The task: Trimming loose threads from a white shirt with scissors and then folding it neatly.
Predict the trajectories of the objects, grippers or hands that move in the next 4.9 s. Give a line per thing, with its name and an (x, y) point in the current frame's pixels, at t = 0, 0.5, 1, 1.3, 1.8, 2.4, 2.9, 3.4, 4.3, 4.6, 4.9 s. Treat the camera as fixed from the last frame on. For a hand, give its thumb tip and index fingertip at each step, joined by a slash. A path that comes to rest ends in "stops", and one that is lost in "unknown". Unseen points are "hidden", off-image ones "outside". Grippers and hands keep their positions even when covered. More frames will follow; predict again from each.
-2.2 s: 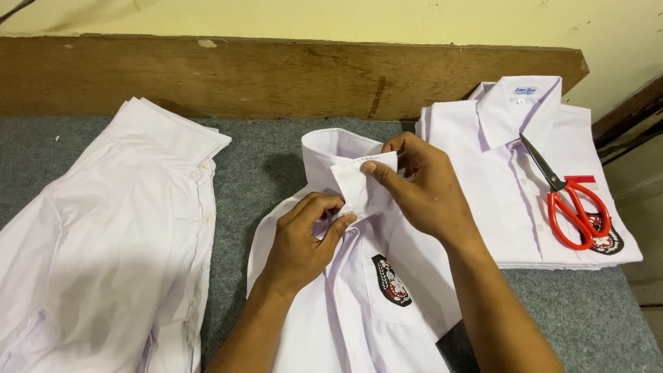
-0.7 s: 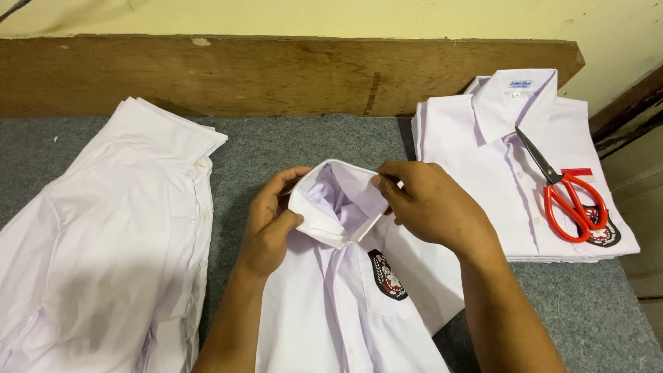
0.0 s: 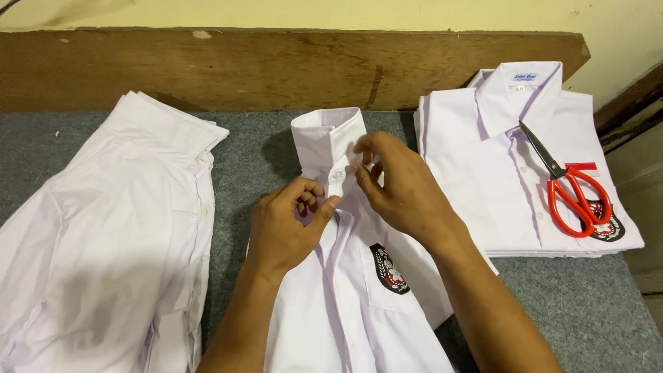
left hand: (336, 199)/(321, 200) (323, 201)/(324, 183) (342, 211)/(351, 199) (339, 224)/(363, 211) (334, 218)/(357, 199) (357, 206)/(349, 224) (353, 212)/(344, 210) (346, 187)/(346, 180) (346, 184)/(347, 196) (340, 184)/(342, 189) (340, 187)/(333, 189)
right hand: (354, 169)/(354, 156) (371, 201)/(386, 208) (367, 196)/(370, 192) (369, 201)/(364, 182) (362, 196)/(363, 172) (364, 187)/(358, 182) (345, 145)/(349, 138) (347, 170)/(334, 137) (333, 159)/(328, 126) (332, 152)/(346, 144) (340, 144)/(367, 148)

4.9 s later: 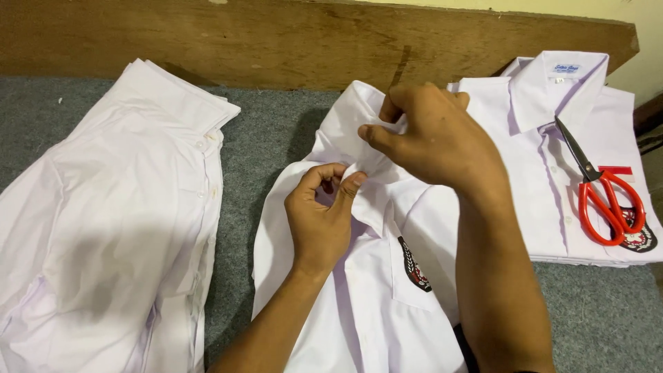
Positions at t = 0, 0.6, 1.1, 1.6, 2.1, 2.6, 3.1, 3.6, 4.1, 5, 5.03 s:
left hand: (360, 176)/(352, 178) (371, 185)/(351, 193) (364, 183)/(357, 186) (363, 183)/(346, 168) (345, 175)/(320, 174) (361, 186)/(324, 156) (356, 187)/(328, 173) (364, 193)/(331, 170) (344, 178)/(333, 171) (367, 200)/(331, 177) (368, 199)/(333, 178)
right hand: (364, 130)/(393, 135) (377, 149)/(387, 150) (367, 152)/(365, 150) (379, 180)/(370, 152) (364, 173)/(361, 164) (363, 169)/(404, 167) (364, 177)/(385, 171) (358, 171)/(414, 161) (355, 169)/(409, 159) (355, 160)/(401, 161) (359, 157)/(394, 166)

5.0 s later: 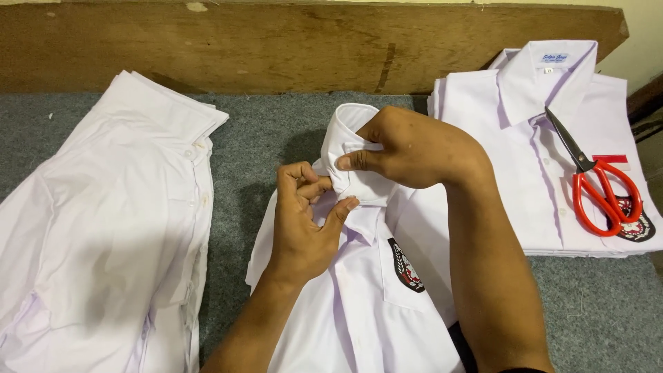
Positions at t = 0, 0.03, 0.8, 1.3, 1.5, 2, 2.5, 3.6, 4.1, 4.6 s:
white short-sleeved shirt with pocket badge: (349, 282) (349, 281) (349, 281) (348, 281) (347, 281) (350, 282) (351, 283) (347, 258) (341, 247) (346, 244)
left hand: (355, 200)/(318, 180) (356, 200)/(319, 180) (346, 196)/(320, 213) (348, 190)/(321, 195) (331, 179)/(321, 190) (333, 181)/(313, 163) (347, 199)/(321, 169) (316, 109)/(314, 115) (310, 114)/(300, 108) (296, 108)/(297, 108)
right hand: (341, 160)/(388, 159) (345, 158)/(381, 165) (345, 135)/(400, 143) (341, 161)/(337, 152) (341, 159)/(334, 131) (356, 156)/(330, 103) (356, 113)/(333, 90) (356, 88)/(357, 83) (335, 107)/(346, 121) (342, 104)/(355, 120)

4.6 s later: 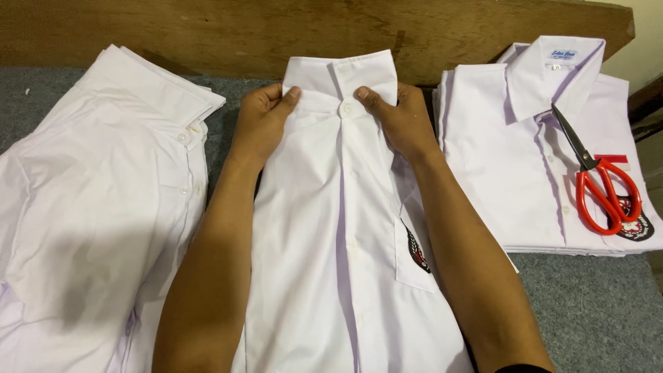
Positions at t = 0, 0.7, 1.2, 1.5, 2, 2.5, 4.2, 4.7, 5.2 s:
white short-sleeved shirt with pocket badge: (347, 238) (345, 241) (341, 241) (343, 240) (350, 258) (348, 245) (338, 254) (342, 261) (347, 272)
left hand: (299, 95)/(299, 95) (299, 99)/(291, 106) (307, 113)/(281, 93) (283, 125)/(281, 128) (269, 141)/(264, 114) (236, 150)/(203, 117) unknown
right hand: (350, 91)/(363, 108) (349, 102)/(359, 112) (351, 99)/(373, 123) (389, 127)/(418, 138) (487, 171)/(484, 159) (470, 127)/(508, 110) outside/(507, 366) unknown

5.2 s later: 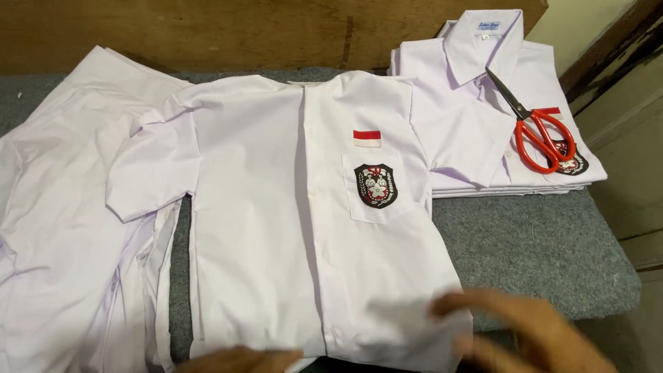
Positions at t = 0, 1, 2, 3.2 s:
white short-sleeved shirt with pocket badge: (313, 218) (319, 210) (320, 215) (321, 204)
left hand: outside/(297, 330) (342, 263)/(348, 235) (288, 176)/(293, 158) (264, 39)/(256, 29)
right hand: (474, 313)/(457, 283) (412, 154)/(409, 143) (630, 136)/(640, 145) (356, 44)/(360, 52)

